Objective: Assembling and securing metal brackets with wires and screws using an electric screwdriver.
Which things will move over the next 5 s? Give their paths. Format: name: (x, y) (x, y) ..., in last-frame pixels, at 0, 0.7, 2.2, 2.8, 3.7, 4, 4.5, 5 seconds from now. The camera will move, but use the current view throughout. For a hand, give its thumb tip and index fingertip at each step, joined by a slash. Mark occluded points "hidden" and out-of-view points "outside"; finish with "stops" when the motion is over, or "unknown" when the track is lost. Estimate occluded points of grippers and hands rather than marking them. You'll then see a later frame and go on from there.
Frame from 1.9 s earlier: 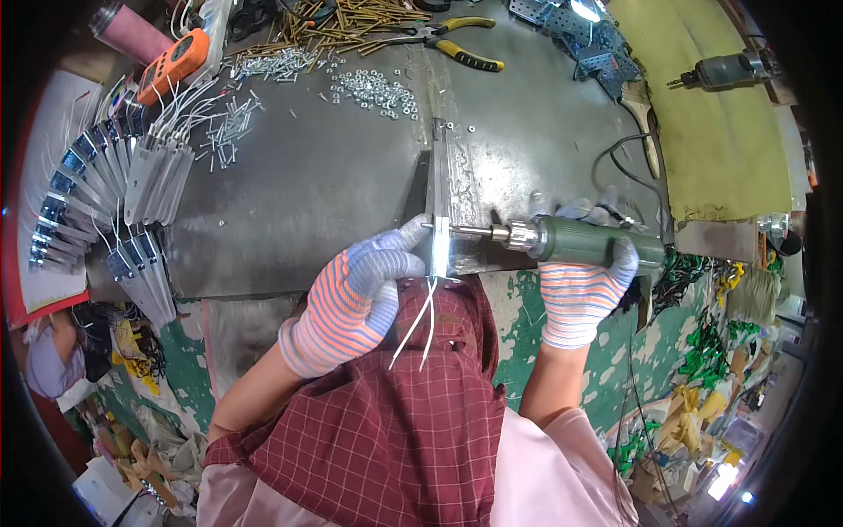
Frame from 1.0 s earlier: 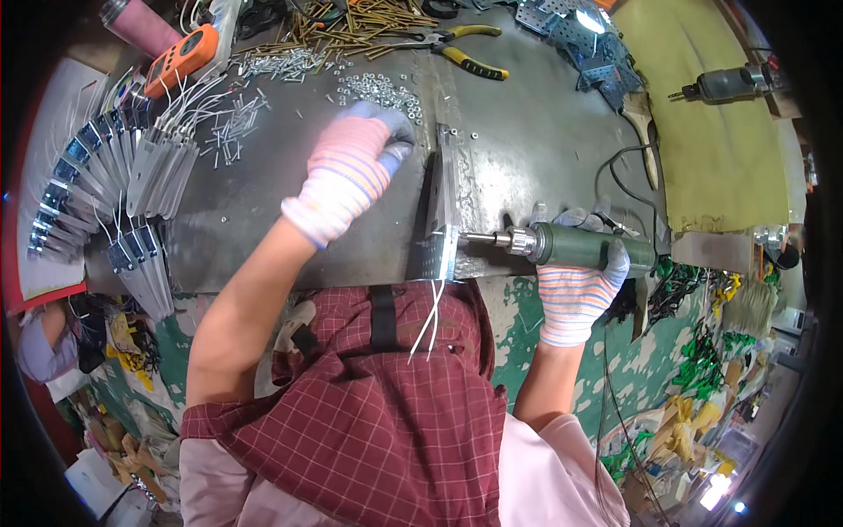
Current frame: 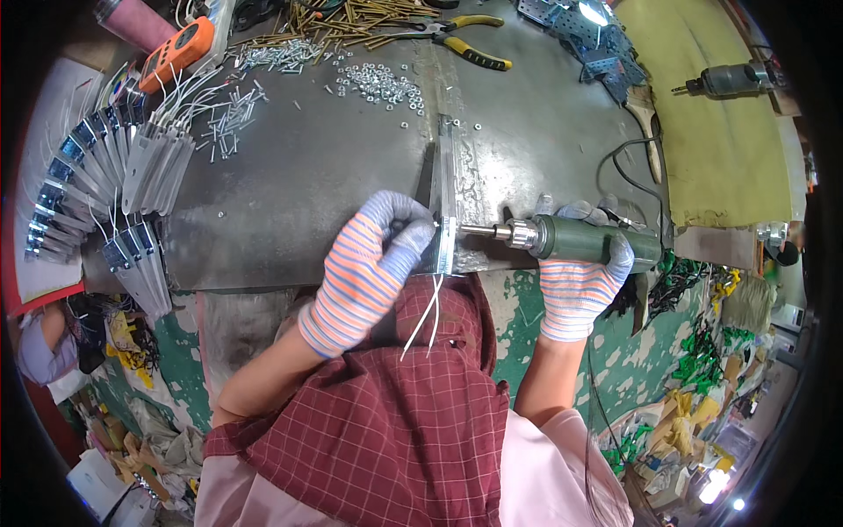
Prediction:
green electric screwdriver: (580, 240) (607, 224) (579, 155) stops
wired metal plate with brackets attached: (445, 208) (451, 209) (133, 285) (129, 282) (123, 279) stops
tapered metal plate with white wires: hidden hidden (148, 167) (137, 157) (293, 177) (289, 187) (268, 199) (281, 249)
perforated blue metal bracket: hidden hidden hidden hidden hidden (533, 7) (391, 201) (396, 216)
left hand: (426, 230)/(428, 224) (428, 199)/(434, 181) (160, 307)/(118, 304) (146, 164)/(120, 141) (256, 182)/(295, 149) (260, 189)/(289, 150) (216, 191)/(275, 154) (242, 234)/(268, 200)
right hand: (625, 241)/(609, 203) (665, 228)/(638, 189) (475, 205)/(479, 178) (446, 210)/(453, 186) (525, 17)/(520, 0) (548, 12)/(545, 5) (420, 227)/(413, 202) (411, 205)/(428, 190)

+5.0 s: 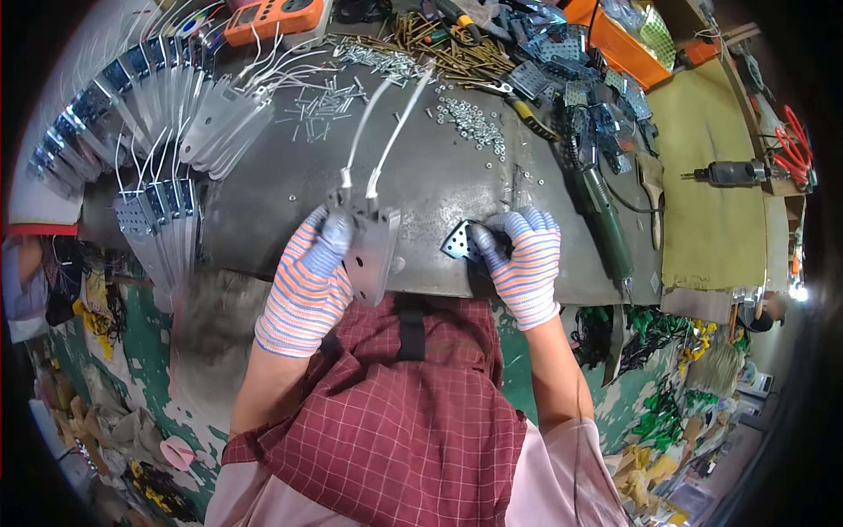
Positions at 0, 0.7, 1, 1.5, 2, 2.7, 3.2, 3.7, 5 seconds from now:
tapered metal plate with white wires: (370, 248) (399, 280) (378, 273) (285, 235) (295, 234) (282, 239) (307, 242) (360, 231) (612, 289)
perforated blue metal bracket: (461, 241) (411, 221) (382, 215) (267, 179) (283, 193) (260, 185) (293, 185) (371, 187) (629, 264)
small silver screw: hidden hidden hidden hidden hidden hidden (309, 191) (350, 218) hidden
left hand: (337, 223)/(356, 197) (396, 260)/(418, 230) (372, 241)/(391, 230) (248, 206)/(281, 197) (275, 220)/(288, 210) (245, 213)/(275, 201) (283, 214)/(297, 203) (350, 230)/(344, 200) (566, 150)/(577, 142)
right hand: (477, 235)/(494, 224) (426, 204)/(440, 188) (395, 202)/(407, 187) (350, 118)/(346, 112) (327, 203)/(344, 195) (330, 133)/(347, 114) (325, 197)/(334, 183) (357, 231)/(375, 215) (595, 309)/(634, 291)

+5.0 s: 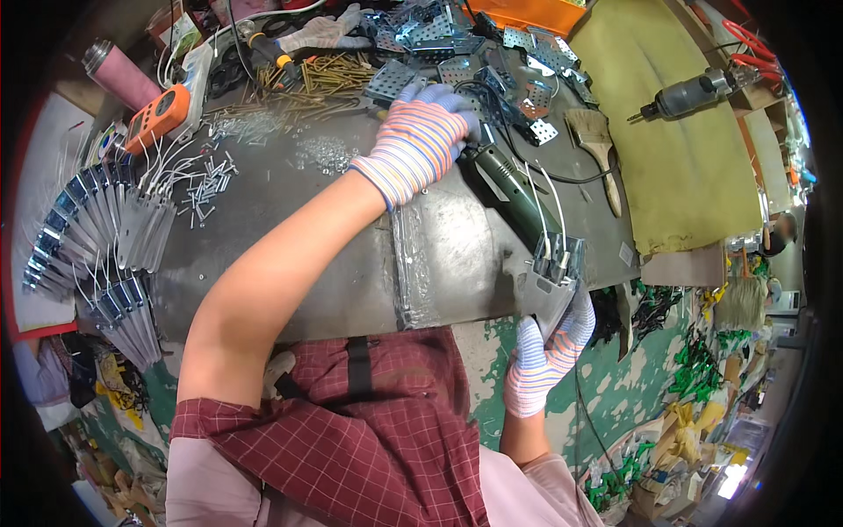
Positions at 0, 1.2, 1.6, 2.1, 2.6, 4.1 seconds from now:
green electric screwdriver: (511, 198) (511, 198) (511, 198) (511, 198) (519, 201) (518, 287)
tapered metal plate with white wires: (545, 292) (395, 314) (377, 318) (384, 303) (382, 306) (378, 315)
perforated blue metal bracket: (564, 257) (384, 253) (368, 261) (376, 256) (387, 263) (392, 268)
perforated blue metal bracket: hidden (344, 269) (344, 275) (356, 258) (369, 260) (372, 263)
left hand: (459, 144)/(470, 130) (326, 273)/(315, 266) (327, 268)/(300, 267) (357, 291)/(343, 272) (375, 293)/(365, 277) (358, 285)/(360, 269)
right hand: (524, 322)/(580, 286) (401, 340)/(421, 258) (379, 350)/(394, 272) (373, 338)/(397, 280) (521, 230)/(541, 185) (566, 279)/(552, 261)

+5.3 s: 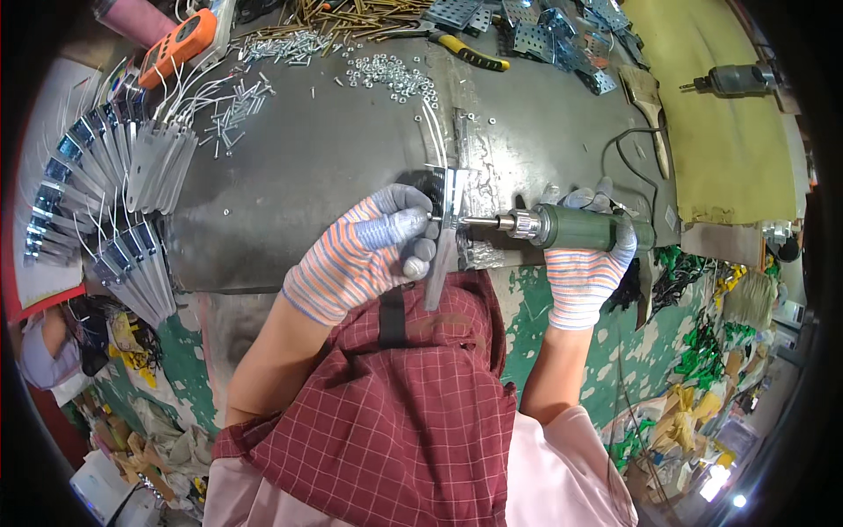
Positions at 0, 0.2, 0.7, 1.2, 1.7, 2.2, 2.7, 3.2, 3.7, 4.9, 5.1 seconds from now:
green electric screwdriver: (582, 229) (581, 231) (581, 231) (587, 238) (572, 234) (618, 227) (619, 261) (617, 257) (595, 246) (582, 241) (583, 242)
tapered metal plate with white wires: (441, 250) (440, 252) (439, 249) (434, 248) (419, 254) (421, 238) (435, 203) (445, 209) stops
perforated blue metal bracket: (456, 195) (455, 197) (453, 195) (444, 192) (421, 197) hidden hidden hidden (448, 249) stops
perforated blue metal bracket: (429, 188) (428, 189) (429, 188) (426, 189) (397, 196) hidden hidden hidden (428, 249) stops
left hand: (407, 217)/(419, 200) (408, 221)/(422, 204) (421, 226)/(423, 213) (423, 233)/(409, 212) (412, 256)/(388, 212) (390, 261)/(372, 197) (403, 215)/(397, 198) (409, 146)/(416, 108) (392, 143)/(391, 126) (418, 221)/(431, 213) (419, 231)/(418, 221)
right hand: (628, 222)/(612, 203) (627, 224)/(611, 206) (626, 227)/(613, 212) (638, 241)/(627, 209) (622, 226)/(611, 192) (609, 217)/(596, 181) (601, 236)/(598, 220) (624, 246)/(608, 224) (635, 245)/(617, 223) (625, 242)/(609, 201) (627, 241)/(616, 217)

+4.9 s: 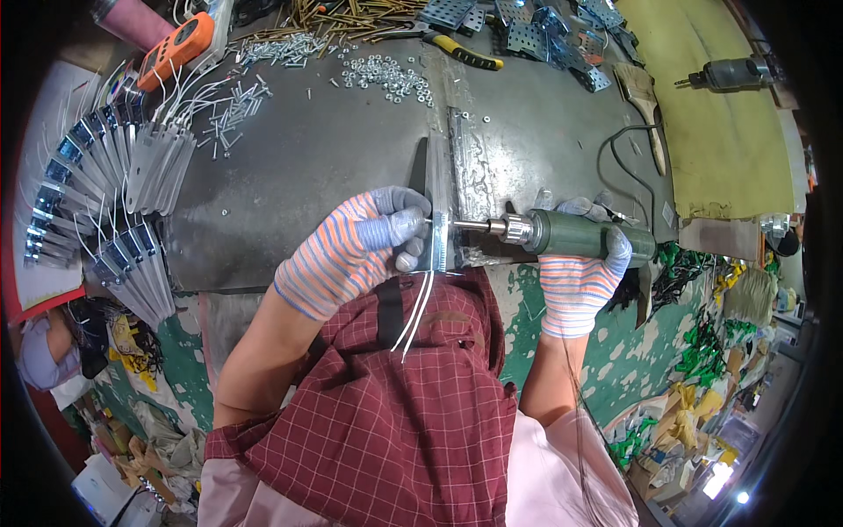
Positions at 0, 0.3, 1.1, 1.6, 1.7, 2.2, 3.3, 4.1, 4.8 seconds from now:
green electric screwdriver: (577, 236) (577, 237) (625, 146) (598, 127) (597, 147) stops
tapered metal plate with white wires: (439, 211) (436, 210) (417, 208) (275, 213) (163, 293) (127, 298) (106, 298) stops
tapered metal plate with white wires: hidden hidden hidden (114, 190) (114, 190) (114, 190) (321, 199) (297, 222) (283, 260)
perforated blue metal bracket: (432, 246) (430, 246) (454, 221) (294, 166) (186, 262) (114, 278) (93, 289) stops
perforated blue metal bracket: hidden hidden hidden hidden hidden hidden hidden (419, 205) (294, 199)
left hand: (413, 217)/(427, 210) (415, 228)/(414, 218) (382, 212)/(406, 182) (319, 246)/(252, 216) (214, 281)/(155, 272) (158, 311)/(124, 313) (301, 181)/(296, 152) (289, 196)/(311, 168) (290, 223)/(316, 202)
right hand: (622, 237)/(606, 197) (623, 236)/(612, 212) (617, 158)/(629, 116) (600, 147)/(621, 113) (568, 167)/(585, 130) (466, 204)/(468, 170) (497, 30)/(514, 4) (441, 188)/(446, 166) (307, 181)/(310, 160)

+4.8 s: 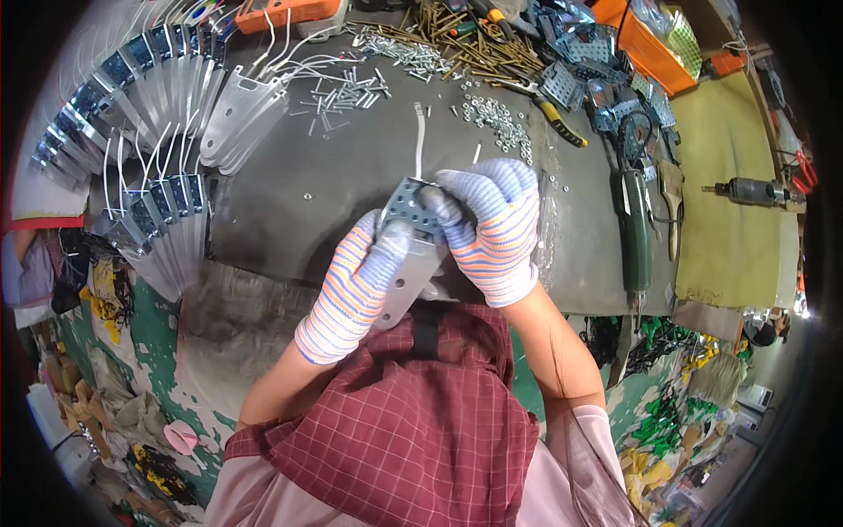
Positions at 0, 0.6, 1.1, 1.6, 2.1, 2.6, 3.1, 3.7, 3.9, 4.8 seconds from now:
tapered metal plate with white wires: (408, 270) (325, 236) (345, 242) (331, 242) (321, 235) (382, 238) (448, 234) (623, 268) stops
perforated blue metal bracket: (414, 211) (314, 169) (338, 187) (319, 182) (307, 169) (390, 176) (445, 173) (625, 246) (619, 242) (622, 235)
small silver screw: hidden (405, 95) (390, 194) hidden hidden hidden hidden hidden hidden hidden
left hand: (404, 233)/(422, 218) (295, 194)/(332, 184) (321, 213)/(336, 200) (302, 206)/(332, 192) (291, 196)/(318, 183) (387, 222)/(393, 202) (434, 220)/(444, 201) (603, 140)/(599, 125) (605, 94)/(599, 75) (482, 205)/(482, 188)
right hand: (431, 199)/(445, 181) (418, 107)/(432, 92) (404, 209)/(415, 193) (362, 180)/(389, 179) (398, 99)/(407, 82) (385, 219)/(390, 195) (434, 281)/(468, 207) (588, 281)/(634, 265) (583, 280)/(629, 263) (589, 279)/(631, 253)

